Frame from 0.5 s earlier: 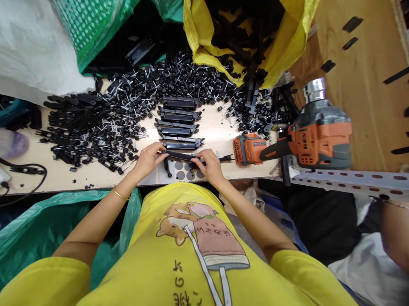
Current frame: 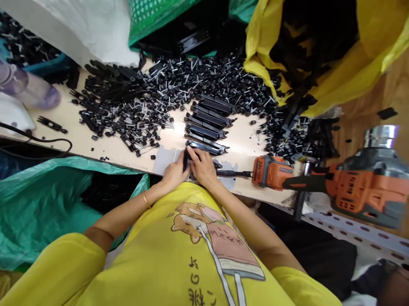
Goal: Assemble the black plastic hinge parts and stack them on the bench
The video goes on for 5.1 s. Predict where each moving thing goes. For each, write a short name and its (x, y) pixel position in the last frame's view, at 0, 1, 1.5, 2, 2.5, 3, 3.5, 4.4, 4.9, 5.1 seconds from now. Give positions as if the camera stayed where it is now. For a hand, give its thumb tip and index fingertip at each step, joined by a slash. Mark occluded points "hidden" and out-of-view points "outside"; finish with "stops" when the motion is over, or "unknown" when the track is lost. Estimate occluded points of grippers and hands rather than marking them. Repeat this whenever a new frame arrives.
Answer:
black plastic folding hinge assembly: (195, 162) (209, 164) (224, 165) (226, 164) (227, 168) (223, 165) (229, 163) (225, 159) (231, 152) (213, 144)
left hand: (188, 168)/(182, 150) (200, 159)/(205, 157) (209, 174)/(211, 166) (215, 177)/(214, 176) (228, 167)/(218, 173) (221, 158)/(221, 169) (226, 153)/(224, 155) (228, 146)/(226, 145) (214, 169)/(228, 142) (201, 155)/(208, 133)
right hand: (193, 161)/(186, 147) (207, 190)/(201, 188) (244, 148)/(232, 157) (244, 146)/(239, 160) (241, 149)/(235, 162) (235, 141)/(226, 156) (254, 141)/(238, 152) (244, 134)/(234, 149) (257, 137)/(242, 147) (244, 146)/(251, 141)

